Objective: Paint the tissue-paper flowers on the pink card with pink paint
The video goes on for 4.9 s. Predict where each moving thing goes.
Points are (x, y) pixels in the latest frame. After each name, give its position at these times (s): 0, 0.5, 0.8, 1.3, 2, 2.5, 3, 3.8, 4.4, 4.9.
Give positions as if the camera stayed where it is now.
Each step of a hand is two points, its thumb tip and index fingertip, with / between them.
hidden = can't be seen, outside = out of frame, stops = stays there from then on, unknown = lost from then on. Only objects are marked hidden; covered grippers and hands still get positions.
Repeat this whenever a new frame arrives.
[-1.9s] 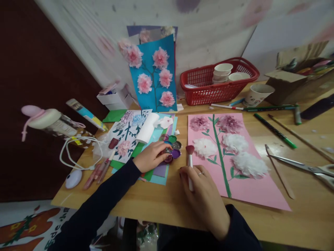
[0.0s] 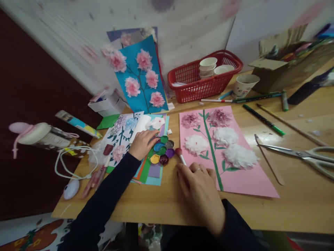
white-handled makeup brush with dark red bristles: (184, 163) (195, 178) stops
small clear jar of pink paint: (155, 137) (159, 144) (163, 142) (161, 143) (160, 144) (160, 145) (160, 144) (160, 145) (162, 139) (160, 144)
left hand: (158, 139)/(160, 133) (162, 148)/(164, 131) (151, 143)/(154, 140) (155, 146)/(155, 146) stops
right hand: (181, 173)/(178, 170) (163, 149)/(168, 143) (161, 145)/(164, 143) (161, 140)/(163, 139) (161, 143)/(161, 143) (160, 144)/(161, 145) (160, 145)/(162, 144) (160, 143)/(162, 143) (160, 133)/(165, 135) (160, 143)/(160, 145)

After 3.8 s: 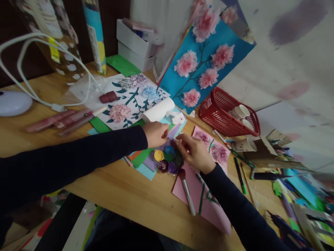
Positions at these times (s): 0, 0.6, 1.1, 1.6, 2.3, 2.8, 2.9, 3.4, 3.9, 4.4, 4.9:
white-handled makeup brush with dark red bristles: (187, 192) (187, 192) (187, 192) (187, 192) (187, 192) (187, 192) (187, 192) (187, 192) (187, 192) (192, 202) (190, 207)
small clear jar of pink paint: (176, 142) (184, 139) (177, 142) (177, 143) (178, 142) (179, 141) (178, 142) (188, 136) (234, 150) (291, 184) (219, 163)
left hand: (164, 137)/(165, 137) (164, 138)/(165, 137) (164, 138)/(164, 137) (164, 138)/(165, 137) (164, 138)/(164, 137) (164, 137)/(165, 137) (164, 137)/(165, 137) (164, 137)/(165, 137) (166, 132)/(166, 131) (199, 210)/(204, 196) (201, 208)/(201, 198)
right hand: (179, 142)/(178, 142) (188, 134)/(187, 138) (180, 142)/(174, 141) (178, 144)/(174, 144) (182, 143)/(175, 140) (180, 143)/(175, 140) (180, 142)/(175, 140) (192, 133)/(187, 135) (238, 138)/(232, 146) (300, 186)/(296, 181) (216, 164)/(215, 160)

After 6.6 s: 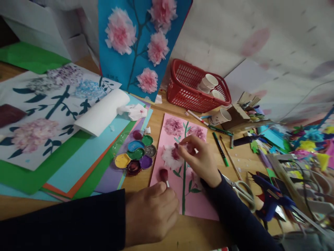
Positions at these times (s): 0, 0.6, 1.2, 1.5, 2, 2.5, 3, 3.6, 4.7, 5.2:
white-handled makeup brush with dark red bristles: (168, 186) (164, 181) (164, 179) (162, 179) (172, 185) (172, 210) (172, 202) (172, 201) (173, 205) (170, 204)
small clear jar of pink paint: (179, 151) (175, 158) (185, 159) (183, 154) (189, 143) (181, 136) (171, 151) (200, 147) (189, 158) (188, 152)
left hand: (177, 212)/(175, 204) (173, 208)/(167, 204) (158, 195)/(165, 195) (147, 192)/(159, 181) (159, 195)/(175, 182) (166, 199)/(172, 198) (160, 194)/(169, 190) (158, 195)/(169, 191) stops
right hand: (179, 146)/(182, 147) (173, 159)/(177, 157) (185, 157)/(188, 158) (185, 150)/(191, 152) (185, 137)/(185, 143) (174, 135)/(174, 140) (170, 146)/(174, 147) (203, 137)/(197, 144) (185, 156)/(186, 156) (186, 153)/(187, 150)

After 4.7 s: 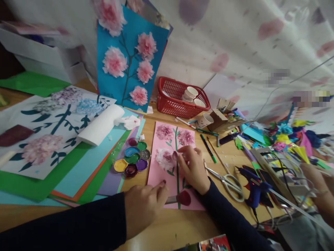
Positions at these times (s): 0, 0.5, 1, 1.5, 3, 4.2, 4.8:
white-handled makeup brush with dark red bristles: (170, 200) (168, 199) (167, 199) (165, 198) (165, 195) (177, 142) (137, 133)
small clear jar of pink paint: (179, 156) (176, 150) (188, 145) (187, 153) (225, 142) (208, 149) (208, 149)
left hand: (157, 191)/(165, 188) (157, 192)/(167, 186) (157, 192)/(166, 185) (157, 194)/(168, 186) (155, 197)/(169, 188) (125, 147)/(127, 148) (119, 141)/(114, 141)
right hand: (175, 155)/(177, 155) (174, 151)/(176, 149) (179, 148)/(180, 150) (183, 152)/(183, 153) (226, 143)/(223, 138) (169, 146)/(163, 151) (133, 136)/(137, 140)

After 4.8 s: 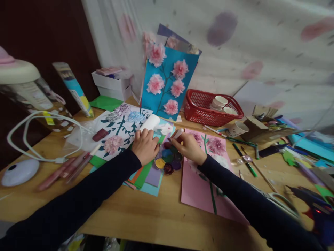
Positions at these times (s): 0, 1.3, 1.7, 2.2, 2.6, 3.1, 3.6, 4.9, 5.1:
white-handled makeup brush with dark red bristles: (174, 138) (200, 147) (198, 158) (204, 157) (214, 168) (216, 174) (186, 139) (202, 146) (206, 144)
left hand: (159, 143)/(154, 143) (196, 200)/(194, 194) (201, 204)/(203, 195) stops
right hand: (171, 140)/(173, 143) (195, 152)/(198, 154) (196, 160)/(198, 163) (199, 163)/(200, 165) (207, 170)/(206, 171) (213, 168)/(211, 170) (183, 144)/(183, 145) (200, 144)/(205, 148) (202, 148)/(206, 151)

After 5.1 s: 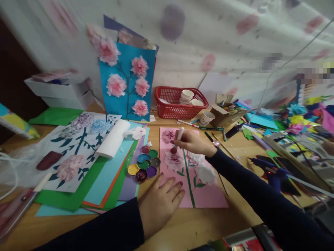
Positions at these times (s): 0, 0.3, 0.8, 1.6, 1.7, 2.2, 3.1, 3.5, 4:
white-handled makeup brush with dark red bristles: (177, 140) (179, 142) (185, 141) (198, 156) (196, 165) (196, 171) (153, 144) stops
left hand: (180, 201)/(184, 192) (181, 200)/(186, 192) (178, 202)/(185, 193) (176, 201)/(185, 193) (177, 201)/(185, 193) (176, 201)/(185, 193) (146, 181)/(139, 144) (143, 182)/(137, 146) (143, 184)/(137, 146)
right hand: (174, 145)/(178, 147) (172, 148)/(177, 150) (179, 149)/(182, 152) (193, 162)/(190, 161) (192, 165)/(189, 163) (192, 168)/(190, 167) (151, 147)/(152, 146) (147, 139)/(151, 142) (145, 139)/(156, 140)

